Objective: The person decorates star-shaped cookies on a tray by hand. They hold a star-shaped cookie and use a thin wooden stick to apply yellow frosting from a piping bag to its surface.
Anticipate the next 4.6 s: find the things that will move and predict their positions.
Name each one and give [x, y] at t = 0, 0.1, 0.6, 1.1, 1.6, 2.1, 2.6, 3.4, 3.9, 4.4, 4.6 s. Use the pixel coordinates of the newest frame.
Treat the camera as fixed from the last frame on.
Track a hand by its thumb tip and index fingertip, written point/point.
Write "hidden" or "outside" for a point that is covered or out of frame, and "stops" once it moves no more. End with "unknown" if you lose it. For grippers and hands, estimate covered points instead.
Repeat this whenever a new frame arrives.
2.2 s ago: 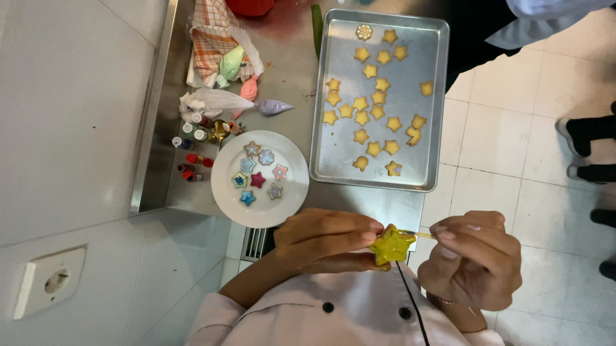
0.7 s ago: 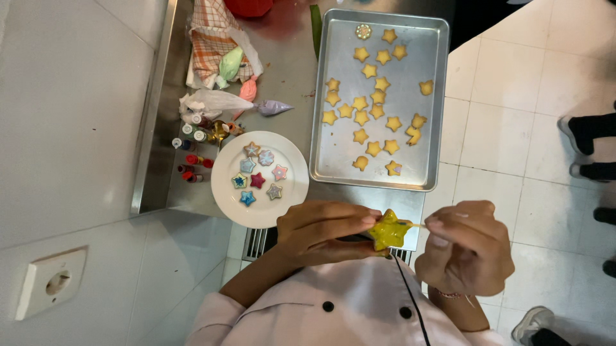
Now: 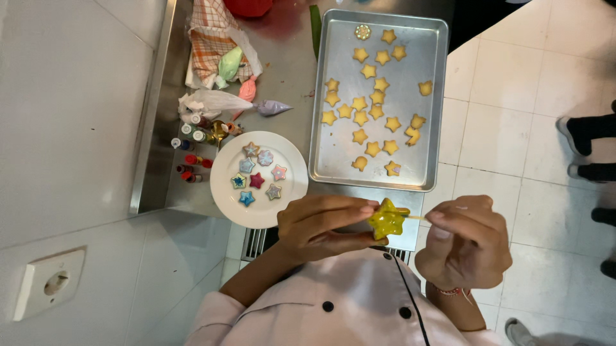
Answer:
thin wooden stick: [417, 217] [416, 215] [408, 233] [407, 232] [406, 228] [410, 225] [413, 228] [405, 231] [400, 235] [417, 226] [413, 225]
left hand: [381, 236]/[366, 209] [381, 236]/[366, 208] [383, 233]/[363, 204] [384, 234]/[364, 206] [386, 236]/[364, 211] [385, 239]/[365, 212] [389, 241]/[365, 214] [389, 240]/[364, 214] [387, 239]/[362, 215] [378, 247]/[363, 207] [376, 250]/[364, 208]
right hand: [445, 221]/[440, 219] [442, 220]/[437, 216] [429, 236]/[424, 231] [430, 236]/[425, 231] [427, 234]/[423, 227] [435, 228]/[428, 226] [437, 232]/[434, 231] [431, 234]/[425, 237] [421, 239]/[419, 238] [444, 231]/[441, 229] [438, 229]/[434, 228]

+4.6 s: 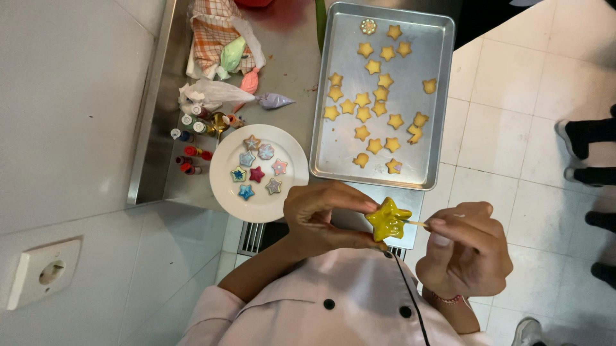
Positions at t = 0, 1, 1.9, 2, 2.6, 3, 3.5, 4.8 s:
yellow-frosted star cookie: [387, 219] [385, 221] [384, 222] [384, 222] [382, 219] [383, 222] [381, 221] [375, 216]
thin wooden stick: [419, 223] [412, 236] [412, 228] [421, 222] [418, 230] [416, 234] [420, 230] [425, 205]
left hand: [381, 247]/[371, 205] [383, 249]/[368, 205] [381, 252]/[367, 207] [380, 252]/[368, 207] [378, 250]/[364, 205] [382, 251]/[365, 211] [375, 249]/[360, 209] [368, 241]/[355, 203]
right hand: [444, 228]/[440, 226] [438, 239]/[434, 236] [438, 230]/[432, 229] [447, 225]/[442, 225] [443, 230]/[438, 232] [439, 237]/[435, 236] [448, 230]/[442, 232] [456, 205]/[450, 209]

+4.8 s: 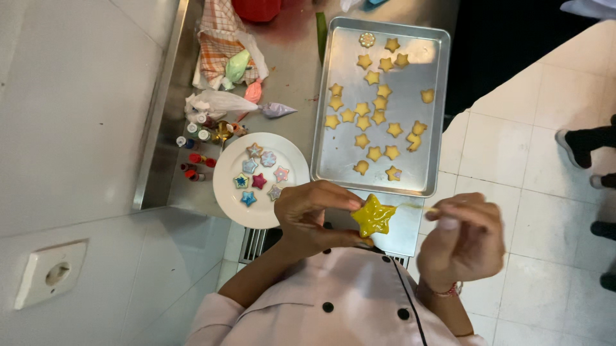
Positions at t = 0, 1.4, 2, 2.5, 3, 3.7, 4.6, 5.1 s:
yellow-frosted star cookie: [372, 216] [365, 170] [368, 163] [370, 164] [372, 160] [358, 149] [340, 159] [337, 160]
thin wooden stick: [422, 208] [388, 158] [389, 159] [390, 160] [398, 158] [424, 150] [405, 172] [402, 160]
left hand: [366, 241]/[354, 204] [355, 187]/[359, 155] [357, 181]/[360, 149] [359, 182]/[363, 150] [365, 179]/[365, 148] [354, 168]/[350, 143] [333, 169]/[337, 148] [279, 179]/[270, 167]
right hand: [451, 207]/[445, 211] [404, 154]/[392, 152] [406, 156]/[394, 152] [404, 159]/[394, 157] [414, 157]/[403, 155] [439, 157]/[433, 152] [418, 176]/[412, 173] [400, 171]/[397, 166]

